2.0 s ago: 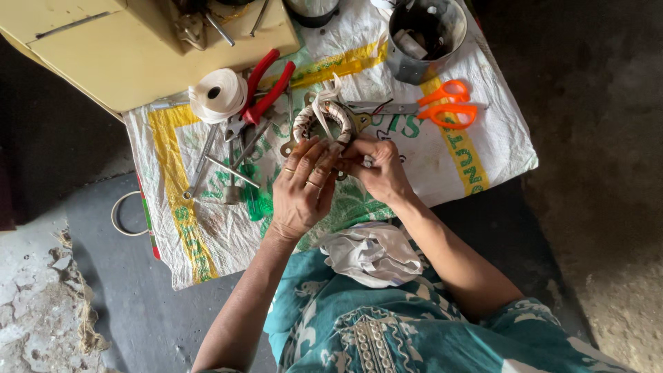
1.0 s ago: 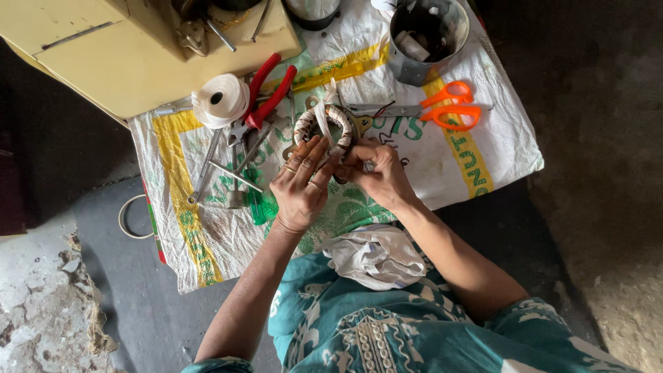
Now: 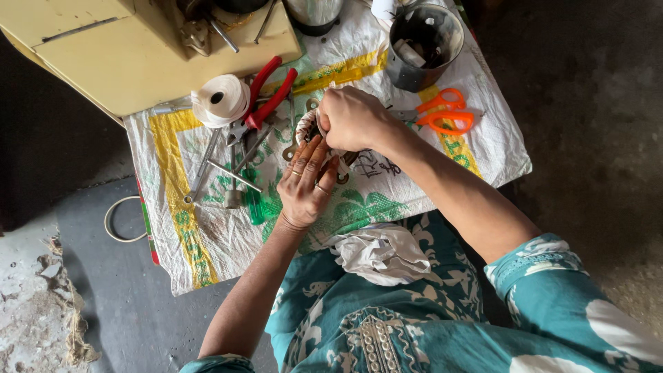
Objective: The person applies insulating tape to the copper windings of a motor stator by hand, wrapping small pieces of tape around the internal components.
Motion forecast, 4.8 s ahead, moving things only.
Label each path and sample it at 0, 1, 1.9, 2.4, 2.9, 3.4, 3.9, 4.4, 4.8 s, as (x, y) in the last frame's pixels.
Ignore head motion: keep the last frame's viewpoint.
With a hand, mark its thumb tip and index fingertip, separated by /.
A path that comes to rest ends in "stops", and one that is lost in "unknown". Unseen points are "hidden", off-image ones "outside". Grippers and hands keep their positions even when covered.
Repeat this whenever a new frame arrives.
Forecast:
strip of white insulating tape: (321, 127) (312, 125) (317, 121) (329, 119) (324, 122) (322, 130) (299, 147) (306, 188) (338, 172)
left hand: (331, 166)/(334, 155) (328, 165)/(334, 154) (328, 160)/(323, 155) (328, 159)/(329, 152) (328, 156)/(326, 153) (324, 159)/(329, 151) (318, 153)/(315, 150) (327, 156)/(320, 154) (328, 158)/(320, 157)
right hand: (339, 135)/(332, 131) (327, 123)/(319, 125) (320, 129)/(325, 125) (323, 125)/(335, 122) (321, 135)/(336, 129) (321, 145)/(340, 136) (310, 143)/(310, 147) (315, 253)/(310, 258) (382, 124)/(389, 117)

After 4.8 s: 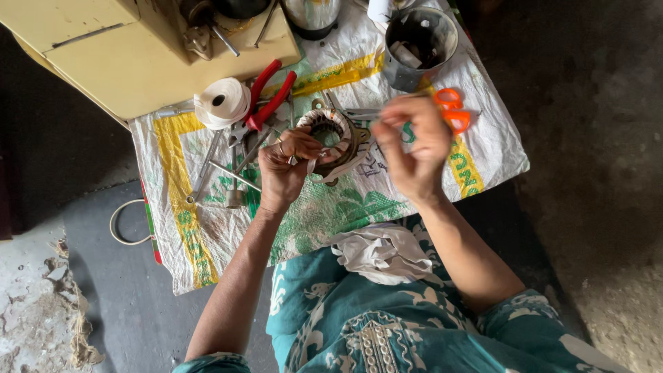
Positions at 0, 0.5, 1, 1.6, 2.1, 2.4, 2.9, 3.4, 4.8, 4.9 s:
strip of white insulating tape: (337, 171) (322, 168) (327, 154) (328, 159) (329, 163) (323, 164) (318, 154) (311, 156) (313, 163) (313, 164)
left hand: (327, 157)/(319, 156) (324, 154)/(316, 155) (324, 165)/(324, 163) (323, 158)/(313, 146) (318, 156)/(318, 156) (311, 149)/(313, 160) (316, 159)/(320, 152) (320, 159)/(318, 152) (327, 161)/(321, 159) (328, 160)/(322, 161)
right hand: (379, 123)/(387, 117) (326, 157)/(332, 154) (348, 152)/(338, 149) (339, 155)/(331, 160) (340, 149)/(337, 150) (337, 150)/(338, 150) (324, 150)/(330, 149) (322, 150)/(322, 145) (342, 150)/(331, 151) (342, 151)/(331, 151)

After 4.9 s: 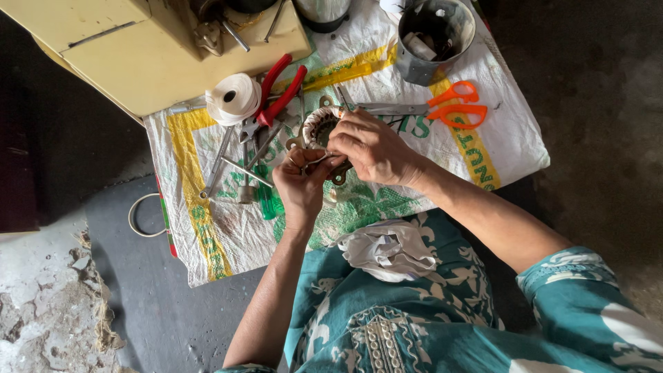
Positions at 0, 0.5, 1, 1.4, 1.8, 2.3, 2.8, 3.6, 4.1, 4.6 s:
strip of white insulating tape: (318, 161) (318, 158) (331, 151) (338, 152) (338, 154) (336, 151) (330, 149) (394, 187) (386, 162) (352, 144)
left hand: (333, 157)/(327, 158) (328, 157)/(322, 153) (326, 162)/(328, 152) (329, 165)/(332, 148) (321, 164)/(328, 152) (324, 160)/(323, 162) (320, 168)/(326, 158) (455, 275)/(464, 259) (331, 159)/(331, 141) (331, 161)/(326, 144)
right hand: (347, 147)/(335, 148) (346, 138)/(341, 143) (349, 145)/(344, 142) (354, 143)/(345, 141) (354, 143)/(346, 142) (350, 150)/(355, 149) (338, 154)/(335, 146) (336, 152)/(333, 147) (342, 143)/(337, 138) (355, 133)/(349, 140)

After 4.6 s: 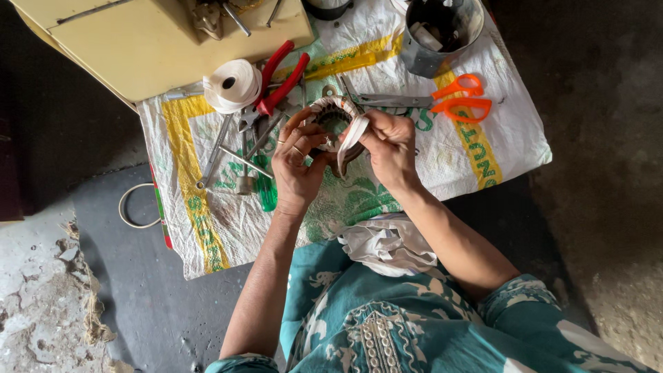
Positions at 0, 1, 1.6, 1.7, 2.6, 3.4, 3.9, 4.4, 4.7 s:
left hand: (330, 155)/(326, 138) (317, 136)/(315, 137) (327, 156)/(325, 148) (324, 153)/(326, 147) (329, 154)/(326, 150) (327, 152)/(326, 141) (325, 156)/(325, 146) (315, 146)/(316, 132) (328, 152)/(322, 144)
right hand: (356, 127)/(349, 133) (357, 139)/(350, 144) (362, 136)/(354, 144) stops

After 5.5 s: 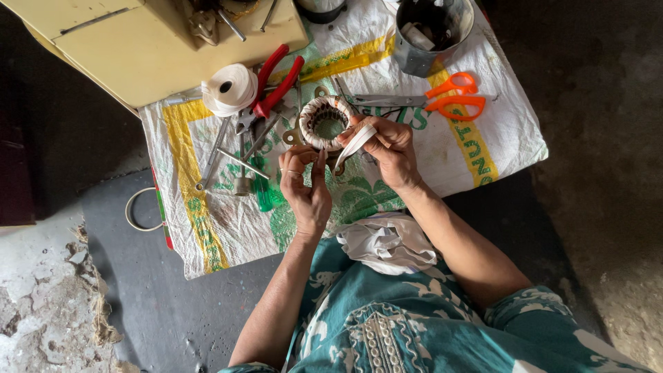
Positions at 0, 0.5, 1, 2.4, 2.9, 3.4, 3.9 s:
left hand: (322, 161)/(319, 160) (331, 134)/(325, 131) (324, 157)/(320, 150) (331, 153)/(322, 146) (326, 157)/(326, 146) (327, 146)/(323, 140) (328, 151)/(335, 140)
right hand: (360, 136)/(350, 140) (362, 139)/(354, 143) (362, 137)/(353, 140) (365, 140)/(354, 140) (364, 136)/(354, 139) (369, 135)/(359, 127) (364, 137)/(353, 139)

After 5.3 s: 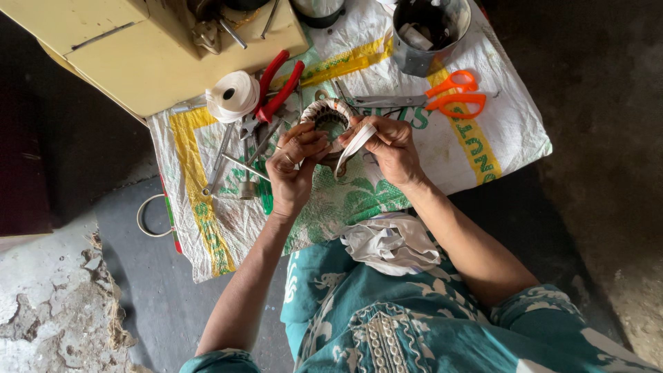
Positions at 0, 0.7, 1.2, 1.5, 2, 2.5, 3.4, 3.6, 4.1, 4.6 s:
strip of white insulating tape: (356, 143) (344, 138) (344, 61) (345, 109) (346, 107) stops
left hand: (324, 151)/(325, 144) (337, 141)/(336, 136) (340, 133)/(326, 133) (337, 124)/(333, 120) stops
right hand: (362, 136)/(353, 139) (348, 124)/(343, 124) unknown

